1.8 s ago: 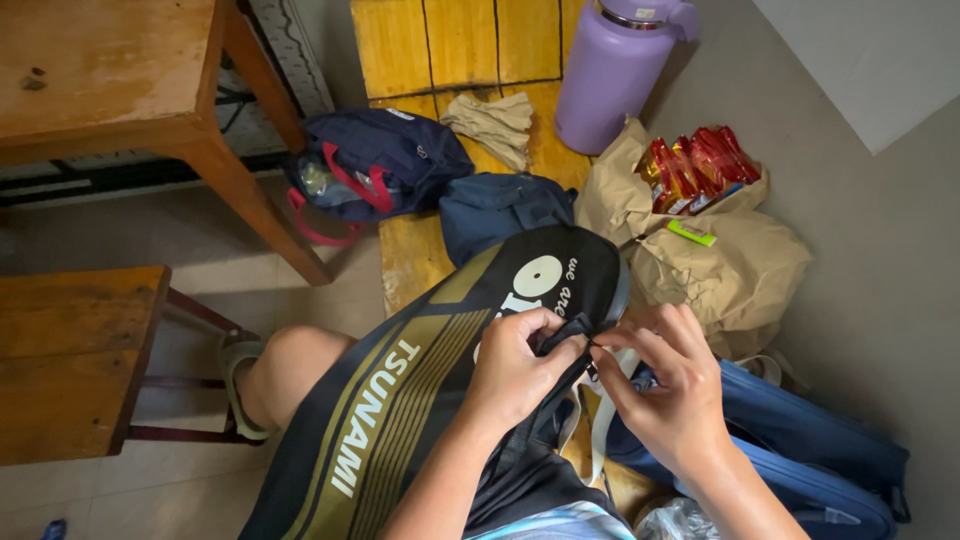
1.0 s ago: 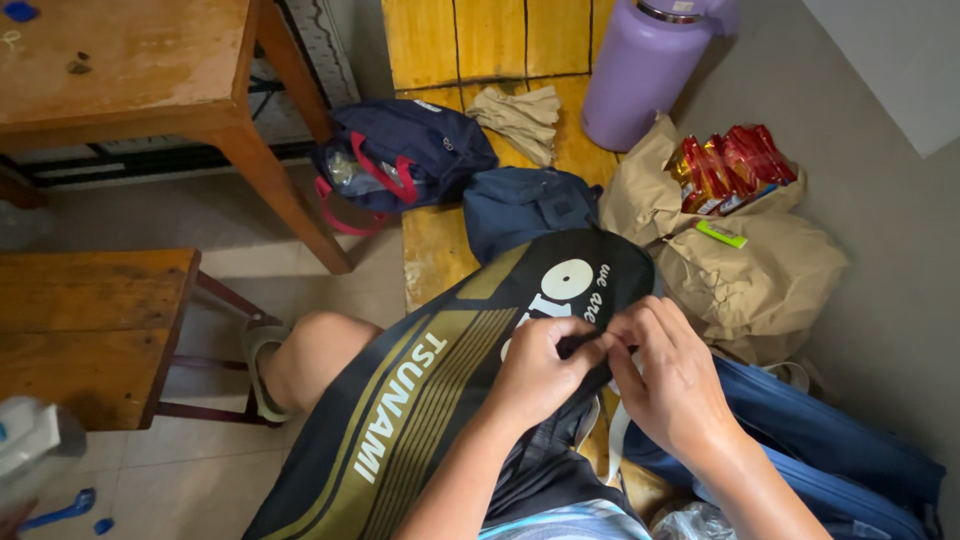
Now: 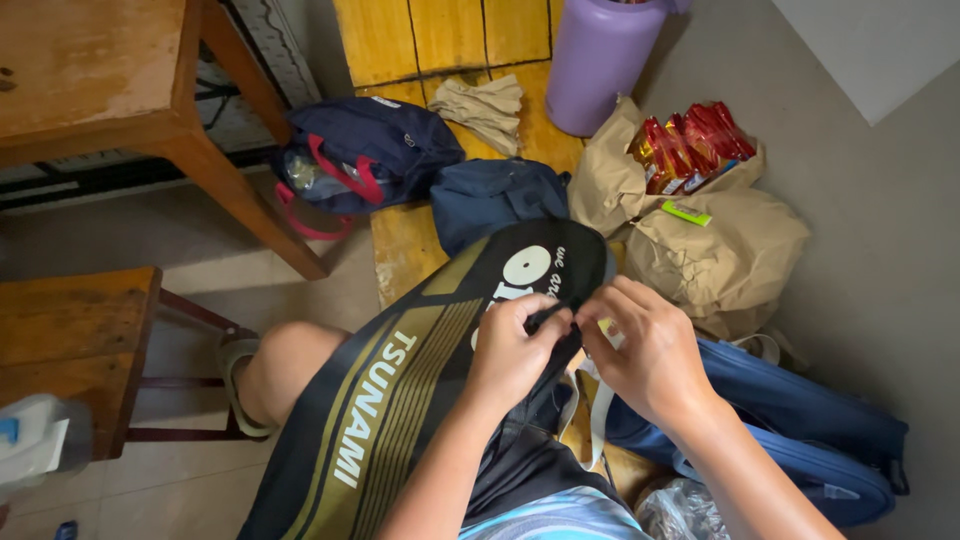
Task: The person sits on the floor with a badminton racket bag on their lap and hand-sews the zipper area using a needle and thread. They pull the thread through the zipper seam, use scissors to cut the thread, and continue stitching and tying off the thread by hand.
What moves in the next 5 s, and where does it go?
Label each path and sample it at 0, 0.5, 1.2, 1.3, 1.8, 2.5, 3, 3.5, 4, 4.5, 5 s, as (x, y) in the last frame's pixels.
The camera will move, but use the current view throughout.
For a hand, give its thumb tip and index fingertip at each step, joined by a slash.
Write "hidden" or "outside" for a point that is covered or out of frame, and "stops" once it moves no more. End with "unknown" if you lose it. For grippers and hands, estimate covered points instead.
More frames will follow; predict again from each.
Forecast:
black and gold racket bag: (414, 384) (408, 397) (412, 394) (414, 394) (410, 394) (402, 414) (409, 409) (407, 403) stops
sewing needle with thread: hidden hidden (571, 264) (574, 263) (566, 267) (554, 262) (551, 273) (554, 274) (551, 273) (558, 273) (558, 280)
left hand: (568, 313)/(568, 316) (552, 264)/(547, 261) (553, 261)/(549, 261) (560, 265)/(557, 266) (561, 270)/(557, 271) (557, 294)/(543, 288) (547, 284)/(535, 278) (545, 279)/(555, 279) (544, 282)/(559, 280) (546, 279)/(560, 280) (551, 275)/(557, 281)
right hand: (590, 326)/(590, 320) (560, 281)/(567, 270) (566, 241)/(570, 238) (577, 241)/(577, 238) (585, 277)/(586, 267) (566, 269)/(572, 261) (559, 286)/(565, 273) (570, 297)/(562, 276) (569, 297)/(562, 281) (572, 288)/(570, 267) (569, 297)/(574, 285)

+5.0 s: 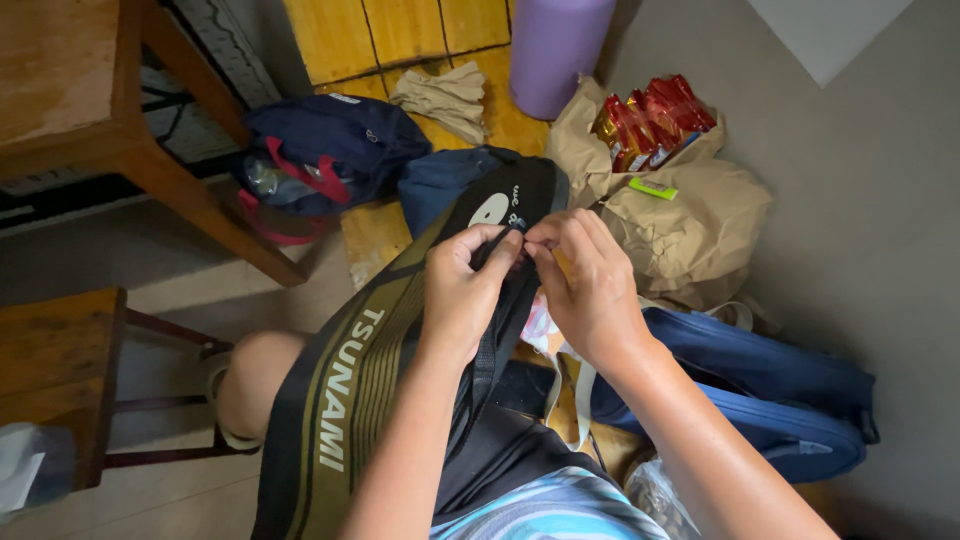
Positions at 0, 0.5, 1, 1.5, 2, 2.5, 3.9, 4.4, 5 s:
black and gold racket bag: (387, 363) (388, 362) (388, 365) (394, 371) (393, 363) (428, 391) stops
left hand: (518, 236)/(525, 242) (530, 245)/(524, 250) (520, 241)/(516, 249) (525, 261)/(521, 258) (529, 235)/(529, 247) (368, 267)/(345, 236) outside unknown
right hand: (536, 253)/(539, 239) (535, 248)/(537, 237) (530, 241)/(524, 225) (522, 215)/(518, 198) (548, 189)/(550, 178) (606, 232)/(602, 218) (337, 327)/(312, 258) (419, 304)/(409, 249) (441, 318)/(420, 284)

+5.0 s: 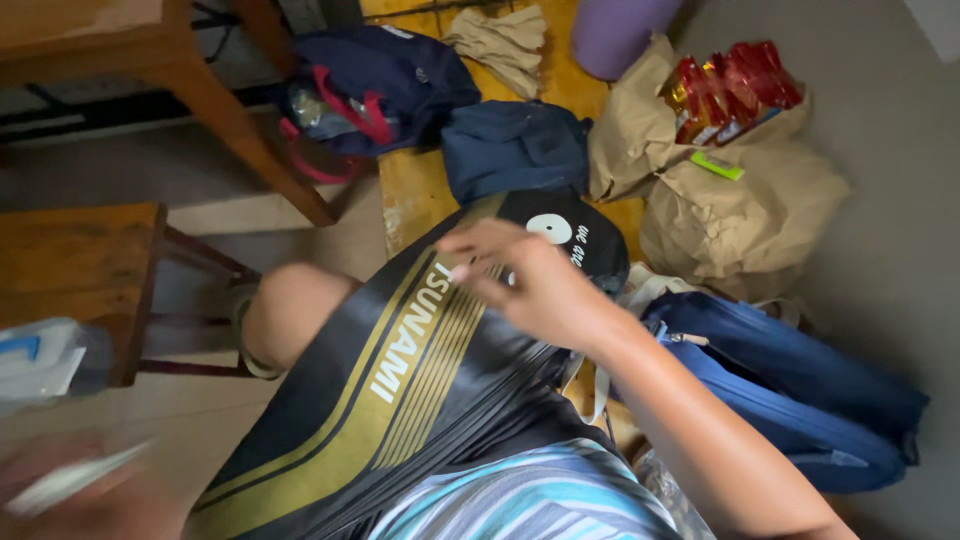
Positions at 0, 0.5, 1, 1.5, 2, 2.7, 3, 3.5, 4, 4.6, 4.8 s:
black and gold racket bag: (435, 354) (435, 354) (439, 348) (433, 319) (409, 299) (405, 299) (402, 297) (400, 303) (404, 305) (413, 320) (413, 320)
black and blue scissors: (53, 488) (649, 313) (771, 228) (744, 265) (677, 318) (587, 306) (585, 304) (570, 286) (577, 281) (584, 278) (589, 277)
left hand: (80, 437)/(80, 406) (616, 316)/(602, 311) (622, 298)/(632, 284) (587, 243)/(590, 231) (571, 188)/(566, 164) (555, 145)/(545, 121) (551, 138)/(539, 114) (555, 146)/(545, 118) (572, 170)/(559, 146) (592, 209)/(587, 196) (598, 220)/(590, 207)
right hand: (453, 279)/(436, 242) (684, 326)/(669, 289) (812, 266)/(776, 256) (740, 327)/(716, 304) (661, 370)/(659, 354) (634, 385)/(581, 336) (634, 368)/(562, 347) (613, 338)/(551, 327) (615, 331)/(561, 326) (625, 318)/(567, 320) (627, 317)/(571, 322)

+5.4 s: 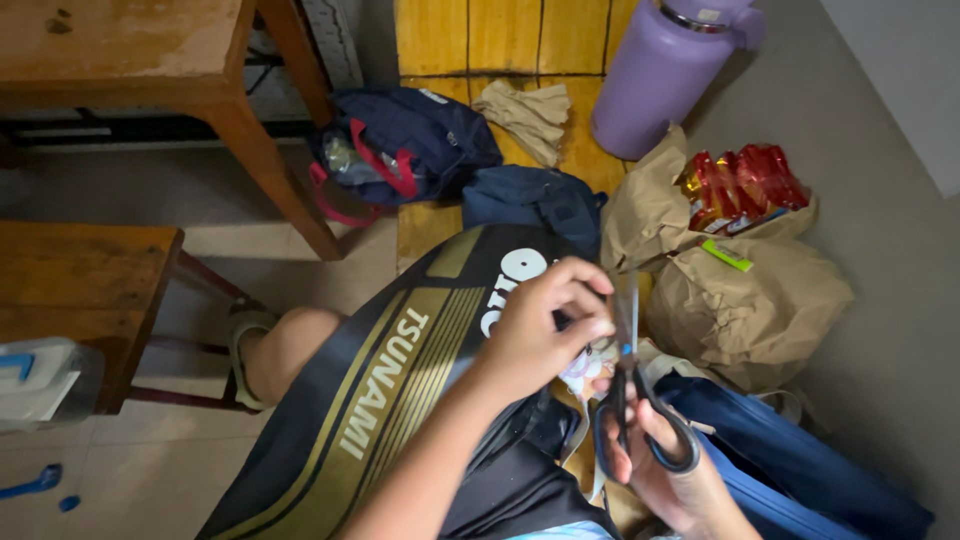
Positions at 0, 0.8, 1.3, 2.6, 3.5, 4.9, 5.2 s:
black and blue scissors: (627, 354) (486, 352) hidden (482, 365) stops
spool of black thread: hidden hidden hidden hidden (375, 353) (459, 375) (459, 424)
clear plastic sewing box with blue handle: (36, 381) (36, 381) (36, 381) outside outside stops
left hand: (598, 329)/(596, 302) (214, 362)/(200, 354) (4, 387)/outside outside (343, 382)/(340, 364) (474, 363)/(481, 367) (468, 382)/(476, 376)
right hand: (641, 407)/(599, 390) (510, 418)/(499, 352) (234, 364)/(215, 323) (67, 350)/outside (417, 370)/(404, 324) (576, 305)/(577, 304) (612, 286)/(616, 283)

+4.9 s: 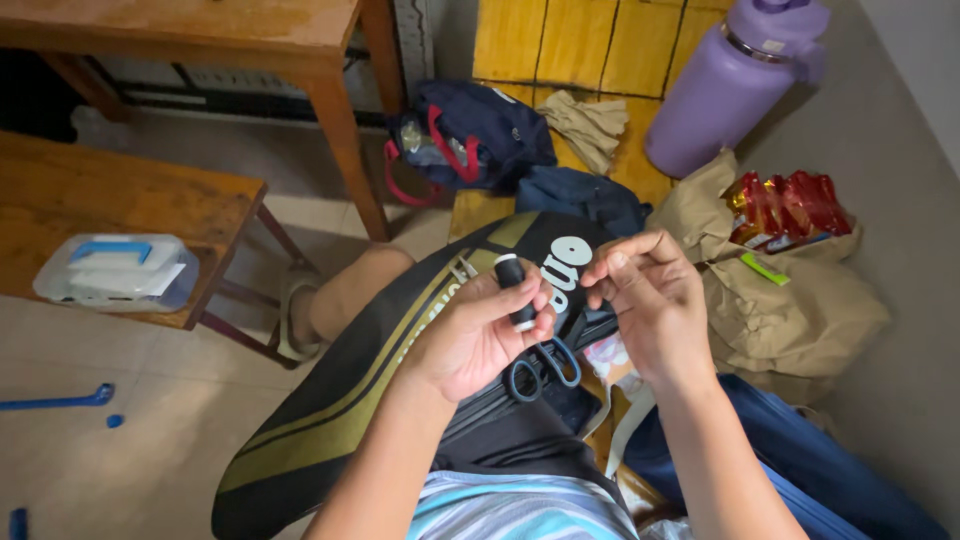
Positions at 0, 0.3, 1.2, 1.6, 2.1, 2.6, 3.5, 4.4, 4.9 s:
black and blue scissors: (528, 348) (528, 348) (528, 348) (528, 348) (528, 348) (528, 348) (528, 348) (528, 348) (508, 329)
spool of black thread: (514, 293) (512, 325) (556, 252) (484, 300) (405, 261) (535, 273) (527, 288) (470, 290) (491, 275)
left hand: (529, 283)/(532, 289) (524, 291)/(530, 290) (583, 262)/(568, 280) (527, 244)/(519, 264) (440, 231)/(434, 252) (588, 240)/(566, 265) (579, 234)/(552, 265) (517, 235)/(494, 264) (519, 215)/(527, 255)
right hand: (617, 256)/(617, 256) (648, 256)/(651, 255) (597, 305)/(585, 274) (666, 296)/(659, 292) (807, 284)/(813, 267) (613, 273)/(602, 268) (604, 290)/(594, 258) (793, 306)/(803, 259) (522, 384)/(527, 334)

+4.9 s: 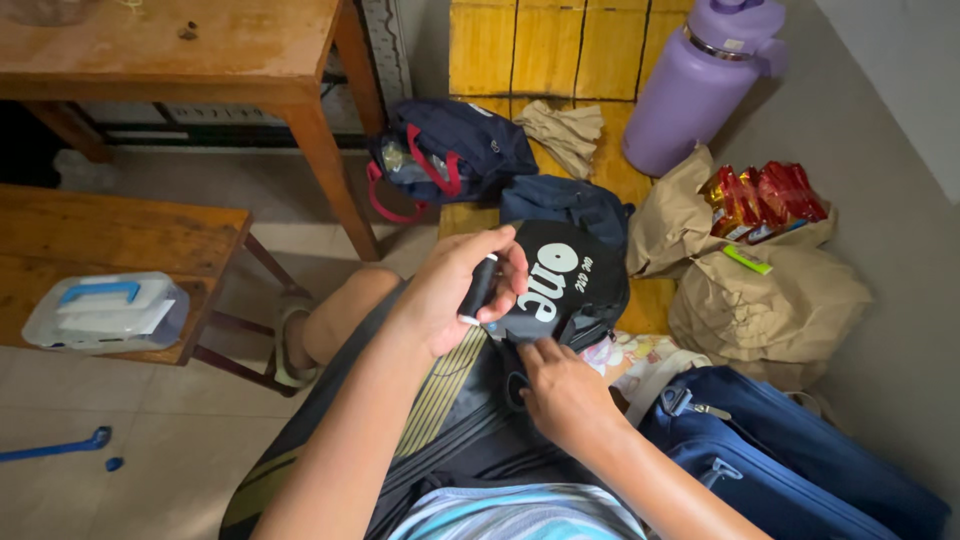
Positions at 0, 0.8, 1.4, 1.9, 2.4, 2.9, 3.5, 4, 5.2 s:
black and blue scissors: (502, 339) (556, 372) (540, 364) (535, 357) (533, 443) (500, 457) stops
spool of black thread: (478, 288) (426, 270) (445, 289) (452, 294) (439, 299) (421, 329) (316, 317) hidden hidden
left hand: (501, 227)/(512, 266) (382, 186)/(469, 236) (400, 196)/(501, 256) (400, 197)/(512, 259) (413, 213)/(504, 261) (460, 297)/(474, 312) (328, 284)/(333, 274) (128, 341)/(96, 331) unknown
right hand: (520, 393)/(521, 342) (578, 443)/(565, 394) (559, 433)/(547, 400) (549, 429)/(543, 396) (561, 517)/(532, 441) (561, 397)/(544, 351) (570, 318)/(559, 309) (552, 311)/(542, 303) (354, 272)/(358, 261)

